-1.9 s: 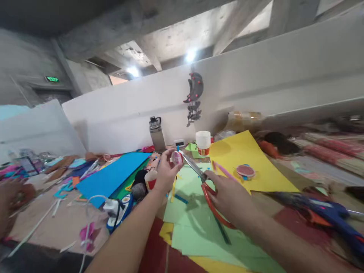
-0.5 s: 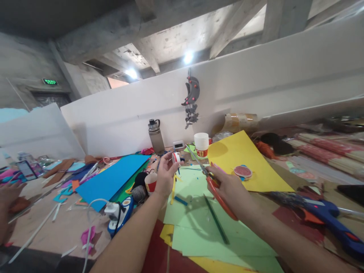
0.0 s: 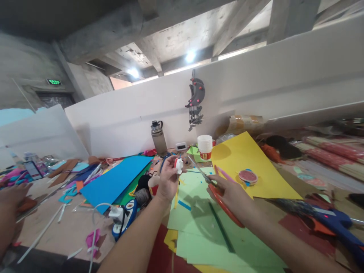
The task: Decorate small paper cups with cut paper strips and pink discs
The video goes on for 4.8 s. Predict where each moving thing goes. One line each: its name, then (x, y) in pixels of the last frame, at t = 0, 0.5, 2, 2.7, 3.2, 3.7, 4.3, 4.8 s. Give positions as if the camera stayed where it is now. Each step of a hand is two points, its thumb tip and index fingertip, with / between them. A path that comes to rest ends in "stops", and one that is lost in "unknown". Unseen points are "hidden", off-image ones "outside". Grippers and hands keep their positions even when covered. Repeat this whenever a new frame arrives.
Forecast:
scissors with red and yellow handles: (211, 185) (221, 177) (216, 193) (215, 194) stops
cut-down paper cup with pink disc and blue strips: (179, 165) (188, 170) (174, 161) (176, 164) stops
left hand: (178, 168)/(178, 158) (195, 176)/(189, 161) (171, 165)/(176, 153) (174, 166)/(178, 162) (173, 166)/(177, 161) (175, 166)/(179, 161) (179, 166)/(180, 163) (177, 168)/(177, 165)
right hand: (209, 185)/(205, 182) (208, 180)/(211, 171) (206, 194)/(210, 201) (205, 193)/(216, 206) (205, 194)/(217, 206) (205, 194)/(218, 208) (205, 193)/(216, 206) (204, 196)/(217, 209)

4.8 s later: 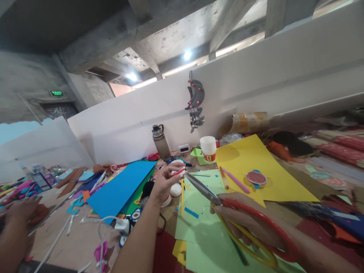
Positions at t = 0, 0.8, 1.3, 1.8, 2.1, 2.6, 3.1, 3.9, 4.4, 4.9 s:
scissors with red and yellow handles: (225, 206) (218, 206) (217, 204) (218, 199) stops
left hand: (181, 175)/(181, 172) (180, 172)/(177, 161) (185, 174)/(178, 160) (187, 176)/(178, 160) (187, 176)/(178, 160) (190, 175)/(179, 162) stops
right hand: (211, 207)/(226, 219) (207, 211)/(213, 214) (211, 202)/(206, 199) (226, 203)/(213, 188) stops

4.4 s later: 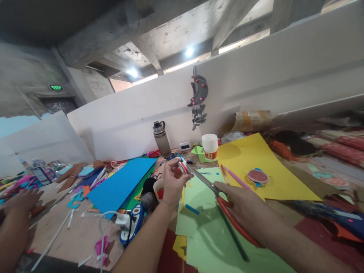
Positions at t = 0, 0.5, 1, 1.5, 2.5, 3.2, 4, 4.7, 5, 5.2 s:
scissors with red and yellow handles: (220, 196) (219, 197) (218, 197) (218, 194) (223, 196) (225, 203) (220, 201) (221, 197) stops
left hand: (193, 174)/(179, 162) (192, 174)/(179, 161) (192, 173)/(179, 161) (189, 171)/(177, 159) (181, 169)/(184, 163) (179, 171)/(183, 167) (189, 172)/(180, 156) (191, 176)/(181, 159) stops
right hand: (226, 197)/(212, 187) (223, 198)/(211, 191) (219, 199)/(206, 189) (218, 194)/(210, 183) (212, 195)/(223, 205) (211, 203)/(215, 210) (217, 201)/(209, 192) (230, 197)/(215, 184) stops

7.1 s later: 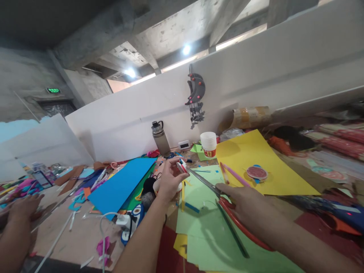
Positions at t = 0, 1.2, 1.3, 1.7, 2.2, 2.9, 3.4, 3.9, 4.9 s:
cut-down paper cup with pink disc and blue strips: (182, 167) (181, 166) (180, 166) (181, 166) (182, 167) (182, 166) (178, 166) (189, 168) (207, 176)
left hand: (189, 174)/(181, 160) (191, 173)/(179, 162) (190, 172)/(178, 161) (190, 172)/(178, 161) (192, 174)/(180, 161) (190, 173)/(179, 160) (175, 167)/(178, 154) (194, 174)/(186, 158) (206, 180)/(206, 167)
right hand: (225, 196)/(214, 190) (228, 196)/(215, 184) (228, 196)/(214, 185) (220, 195)/(212, 181) (229, 194)/(215, 182) (230, 197)/(216, 185) (232, 195)/(227, 192) (220, 187)/(213, 178) (216, 175)/(211, 174)

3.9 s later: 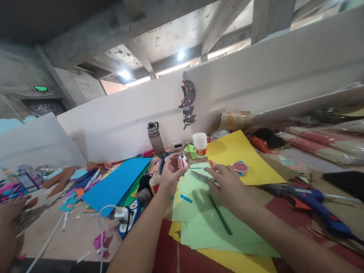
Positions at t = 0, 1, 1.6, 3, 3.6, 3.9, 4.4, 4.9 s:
scissors with red and yellow handles: (213, 184) (212, 183) (217, 193) (218, 195) (219, 190) (221, 189) (211, 186) (215, 187)
cut-down paper cup with pink disc and blue strips: (182, 163) (197, 169) (200, 171) (194, 172) (192, 169) (193, 170) (187, 168) (178, 160)
left hand: (187, 168)/(179, 155) (197, 172)/(197, 162) (199, 174)/(200, 165) (203, 178)/(197, 163) (187, 166)/(190, 163) (189, 165)/(194, 163) (183, 165)/(191, 163) (175, 161)/(177, 153)
right hand: (209, 179)/(203, 171) (205, 167)/(201, 167) (204, 172)/(202, 175) (200, 173)/(206, 174) (198, 177)/(191, 164) (199, 179)/(191, 165) (203, 170)/(197, 166) (211, 171)/(214, 174)

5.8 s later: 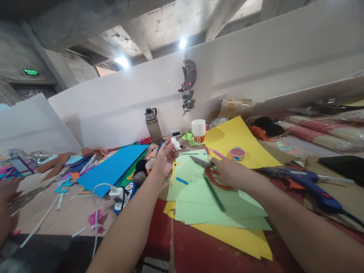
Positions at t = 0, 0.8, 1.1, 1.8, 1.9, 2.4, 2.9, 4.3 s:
scissors with red and yellow handles: (209, 168) (207, 161) (209, 165) (210, 171) stops
cut-down paper cup with pink disc and blue strips: (175, 143) (184, 151) (192, 165) (193, 173) stops
yellow paper strip: (172, 175) (172, 175) (172, 175) (172, 175) (172, 175) (177, 174) (196, 159) (186, 157)
left hand: (173, 143)/(173, 139) (185, 149)/(186, 145) (197, 174)/(196, 162) (177, 159)/(179, 159) (175, 160)/(178, 161) (177, 158)/(178, 161) (201, 155)/(199, 159) (190, 152)/(186, 154)
right hand: (214, 170)/(212, 165) (212, 166)/(208, 156) (208, 167)/(211, 164) (206, 161)/(205, 161) (205, 162)/(204, 161) (203, 162)/(203, 165) (198, 152)/(198, 153) (217, 178)/(211, 169)

